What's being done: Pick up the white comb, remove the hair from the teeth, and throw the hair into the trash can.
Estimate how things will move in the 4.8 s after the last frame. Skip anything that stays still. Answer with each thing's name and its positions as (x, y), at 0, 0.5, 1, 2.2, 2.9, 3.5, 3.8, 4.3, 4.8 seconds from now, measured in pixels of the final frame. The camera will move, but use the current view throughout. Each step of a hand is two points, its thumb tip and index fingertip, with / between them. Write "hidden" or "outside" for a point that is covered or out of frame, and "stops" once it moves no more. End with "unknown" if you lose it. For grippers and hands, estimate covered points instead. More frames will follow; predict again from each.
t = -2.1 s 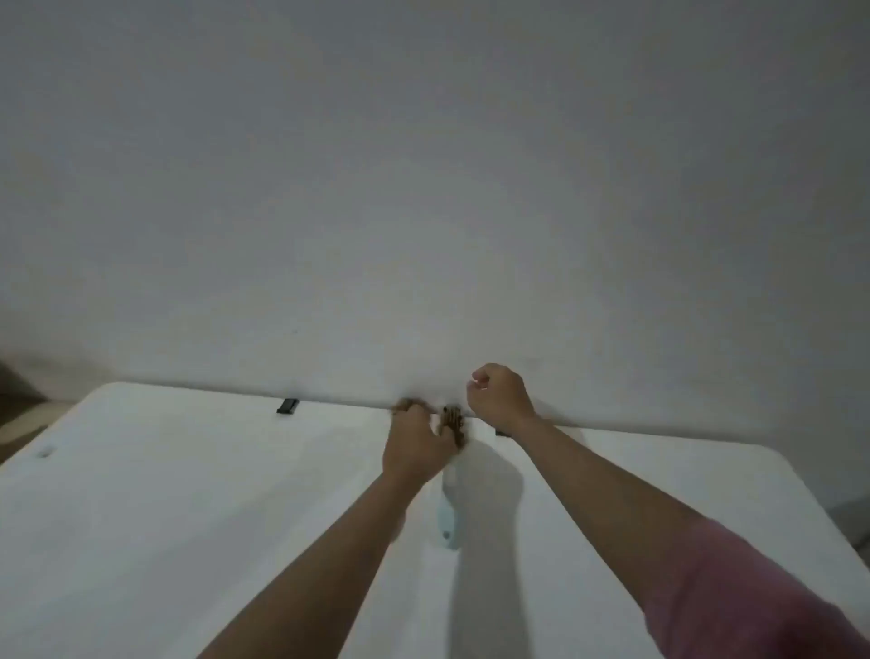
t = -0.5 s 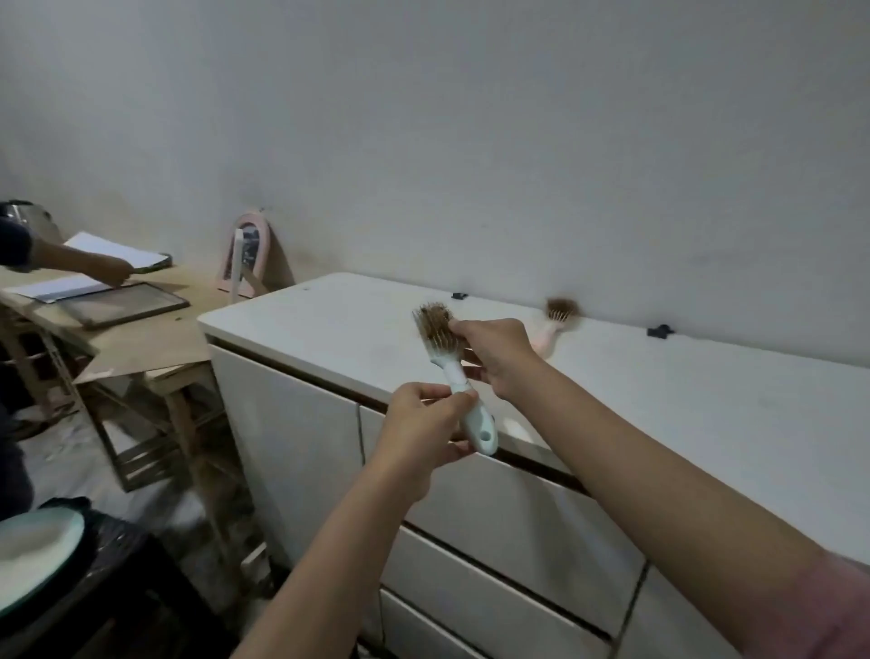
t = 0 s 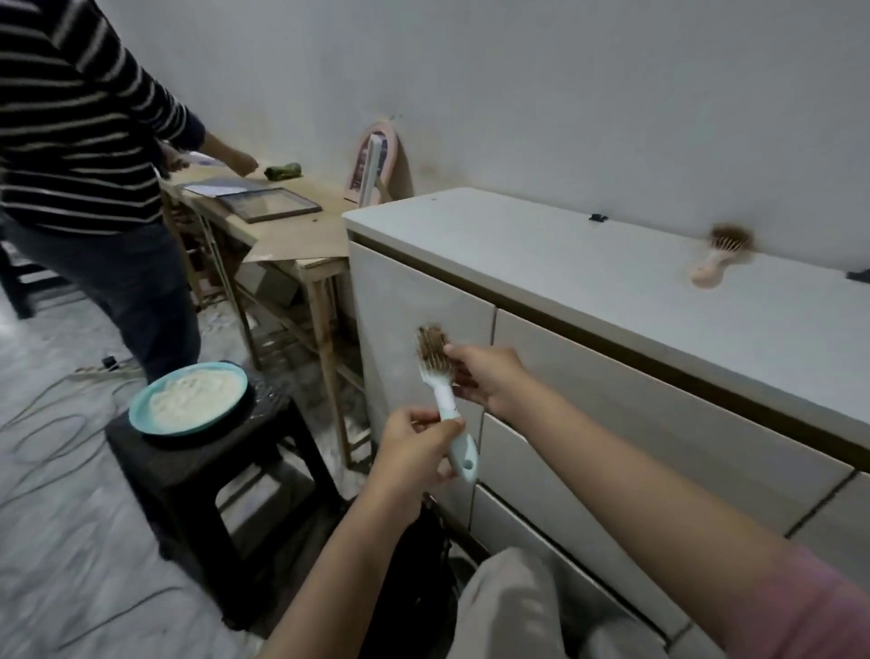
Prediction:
white-mint hairbrush: (443, 397) (370, 488) (354, 508) (330, 547) (282, 541) (329, 492) (331, 478) (242, 498) (257, 495)
clump of brown hair: (432, 349) (359, 440) (347, 469) (332, 484) stops
left hand: (461, 418)/(447, 418) (374, 520)/(371, 514) (356, 520)/(355, 552) (338, 557)/(350, 572) (288, 556)/(286, 581) (330, 509)/(327, 533) (332, 490)/(333, 517) (251, 505)/(270, 525) (264, 504)/(279, 531)
right hand: (439, 352)/(443, 354) (376, 457)/(384, 453) (373, 486)/(377, 490) (428, 474)/(425, 478) (414, 459)/(410, 458) (373, 481)/(385, 452) (352, 481)/(352, 488) (387, 460)/(384, 472) (385, 463)/(373, 448)

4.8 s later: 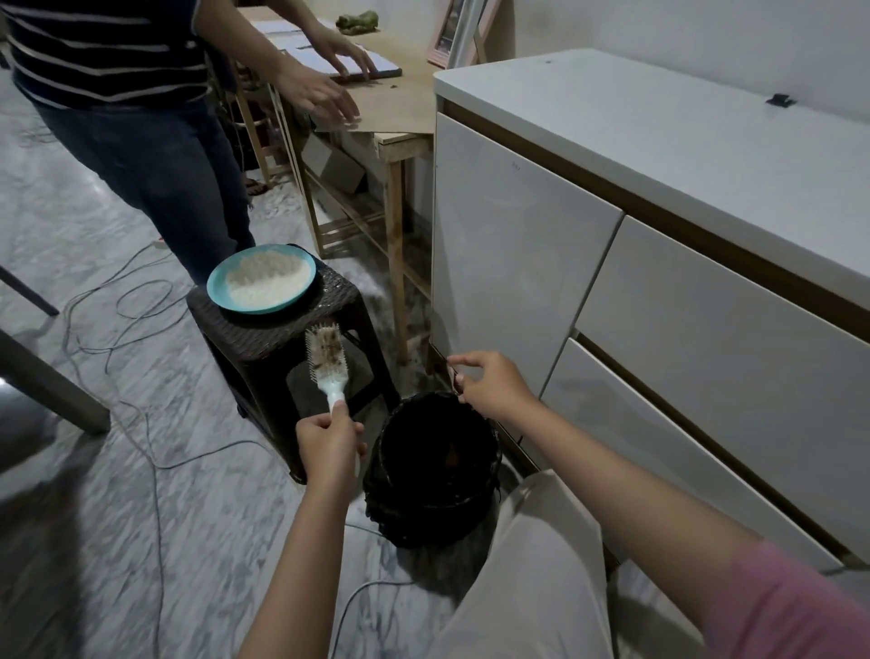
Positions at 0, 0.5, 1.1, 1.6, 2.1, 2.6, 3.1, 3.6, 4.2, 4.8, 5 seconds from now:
white-mint hairbrush: (333, 387) (418, 393) (403, 394) (312, 412) (378, 389) (422, 397) (403, 400) (303, 433) (345, 409) (428, 403) (429, 400)
left hand: (338, 395)/(352, 424) (419, 413)/(412, 428) (402, 408)/(411, 433) (319, 417)/(340, 439) (380, 406)/(378, 423) (422, 413)/(416, 433) (402, 417)/(400, 438) (314, 442)/(330, 457) (350, 424)/(368, 452) (426, 425)/(421, 442) (425, 423)/(418, 441)
right hand: (461, 374)/(448, 356) (418, 377)/(425, 347) (443, 383)/(436, 384) (474, 375)/(468, 376) (458, 376)/(451, 354) (438, 368)/(442, 363) (447, 378)/(461, 375) (482, 379)/(499, 380) (488, 374)/(466, 366) (438, 360)/(450, 338) (450, 356)/(454, 353)

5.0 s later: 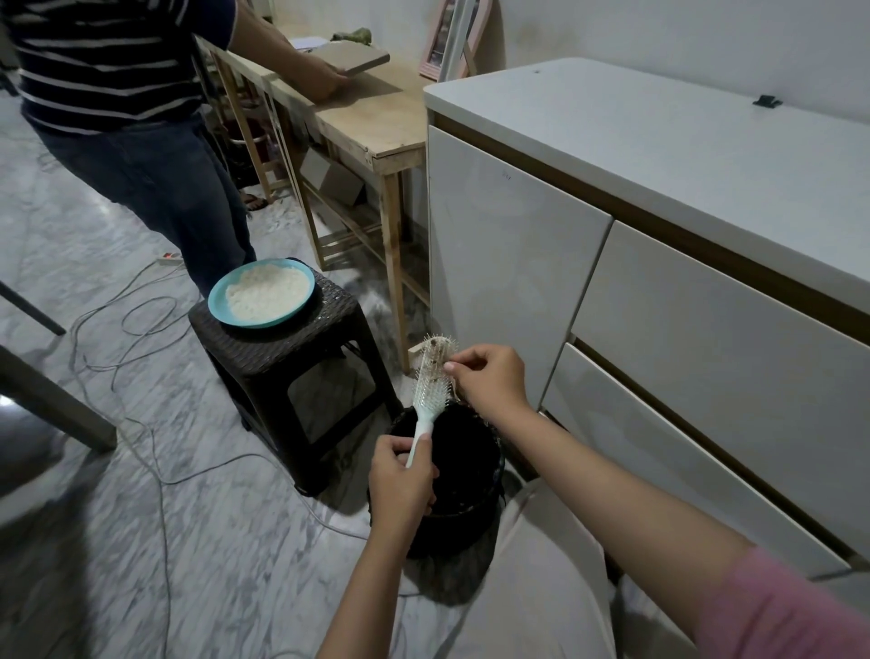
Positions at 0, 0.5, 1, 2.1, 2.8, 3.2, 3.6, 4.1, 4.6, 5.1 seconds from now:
white-mint hairbrush: (427, 409) (404, 413) (329, 441) (433, 416) (421, 408) (365, 443) (300, 465) (351, 429) (413, 395) (408, 386)
left hand: (423, 432)/(416, 450) (406, 430)/(412, 458) (345, 453)/(360, 462) (432, 439)/(431, 461) (420, 432)/(419, 450) (377, 456)/(392, 471) (319, 473)/(329, 481) (359, 440)/(381, 461) (418, 423)/(411, 436) (414, 416)/(407, 433)
right hand: (446, 365)/(450, 361) (456, 379)/(462, 384) (493, 381)/(496, 385) (440, 387)/(454, 359) (448, 382)/(450, 378) (462, 386)/(465, 383) (499, 374)/(502, 369) (485, 371)/(466, 363) (417, 382)/(428, 358) (428, 362)/(428, 366)

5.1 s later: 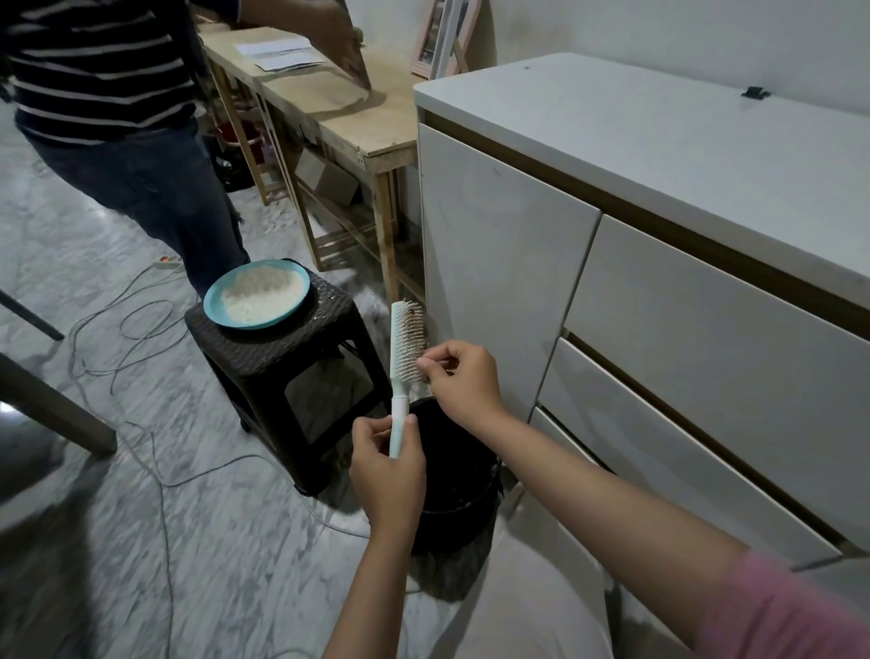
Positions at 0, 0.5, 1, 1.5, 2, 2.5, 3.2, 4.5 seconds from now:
white-mint hairbrush: (401, 383) (350, 409) (334, 408) (384, 397) (418, 391) (414, 394) (332, 428) (410, 400)
left hand: (407, 413)/(400, 429) (357, 422)/(372, 442) (344, 422)/(365, 436) (392, 423)/(389, 434) (426, 426)/(419, 440) (421, 427)/(414, 441) (348, 445)/(347, 455) (413, 434)/(407, 447)
right hand: (421, 359)/(421, 363) (454, 353)/(453, 362) (469, 379)/(468, 372) (451, 366)/(447, 353) (412, 367)/(428, 362) (433, 362)/(439, 371) (464, 361)/(470, 369) (405, 358)/(426, 339)

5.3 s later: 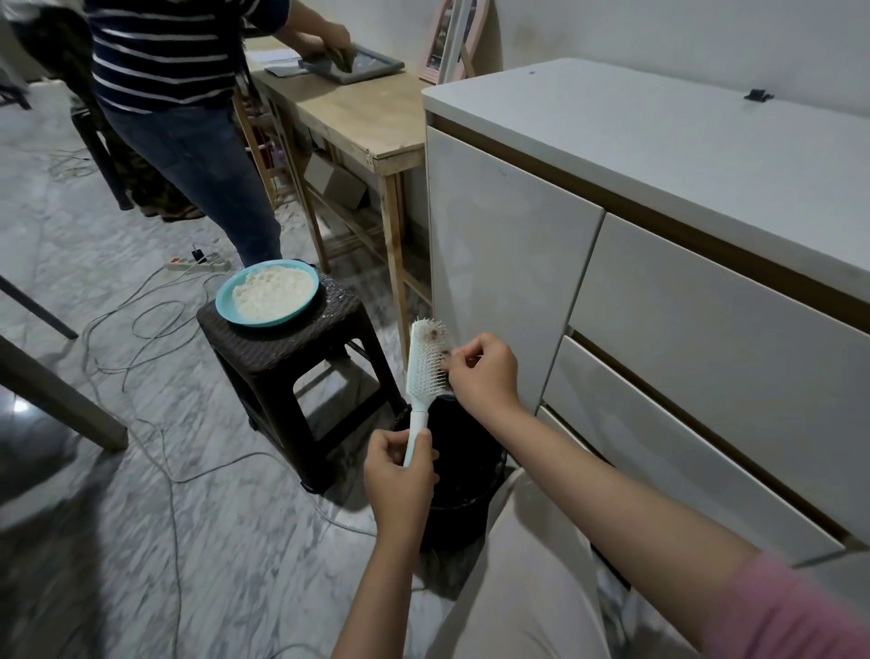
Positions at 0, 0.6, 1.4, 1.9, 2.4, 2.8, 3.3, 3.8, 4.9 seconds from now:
white-mint hairbrush: (420, 397) (339, 427) (358, 403) (422, 395) (411, 397) (366, 409) (366, 392) (401, 379) (339, 400)
left hand: (420, 430)/(418, 443) (353, 441)/(358, 449) (369, 429)/(372, 436) (418, 424)/(414, 436) (409, 425)/(404, 436) (371, 434)/(369, 442) (370, 418)/(368, 425) (397, 406)/(393, 417) (345, 427)/(343, 434)
right hand: (457, 352)/(461, 361) (479, 364)/(487, 370) (484, 364)/(476, 352) (430, 346)/(446, 323) (467, 341)/(463, 340) (484, 338)/(482, 338) (481, 361)/(472, 352) (443, 334)/(446, 333) (451, 336)/(441, 371)

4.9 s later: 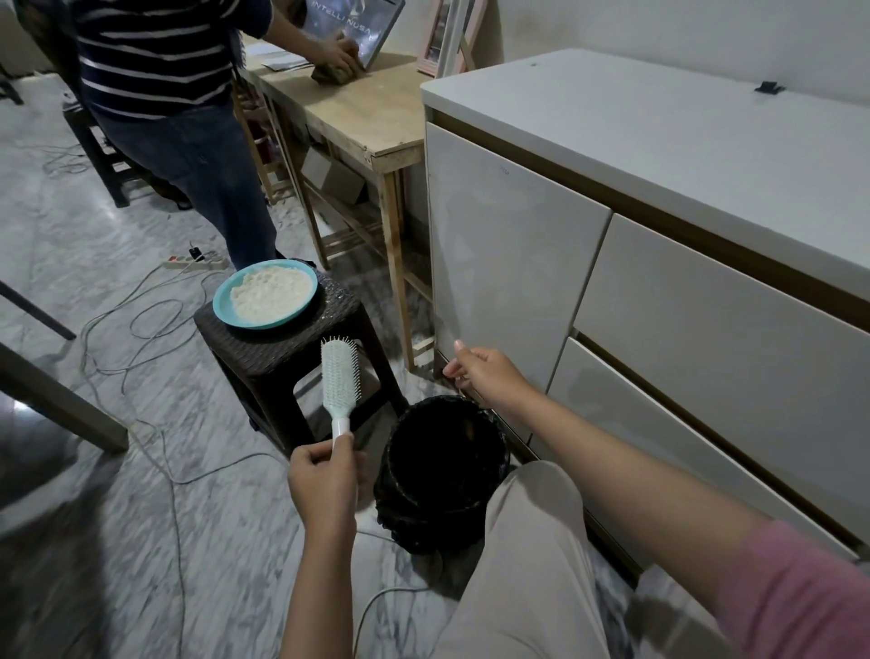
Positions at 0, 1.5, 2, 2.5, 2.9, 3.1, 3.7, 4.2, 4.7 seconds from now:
white-mint hairbrush: (340, 409) (431, 406) (431, 412) (425, 427) (390, 424) (382, 420) (455, 348) (651, 90) outside
left hand: (345, 437)/(344, 443) (427, 437)/(422, 453) (421, 445)/(414, 458) (415, 454)/(406, 469) (388, 452)/(384, 462) (382, 448)/(384, 462) (460, 398)/(448, 387) (654, 138)/(650, 127) outside
right hand: (453, 342)/(444, 377) (446, 334)/(452, 339) (457, 331)/(458, 341) (468, 340)/(469, 352) (470, 351)/(467, 362) (470, 366)/(458, 371) (467, 321)/(480, 298) (665, 52)/(683, 41) outside

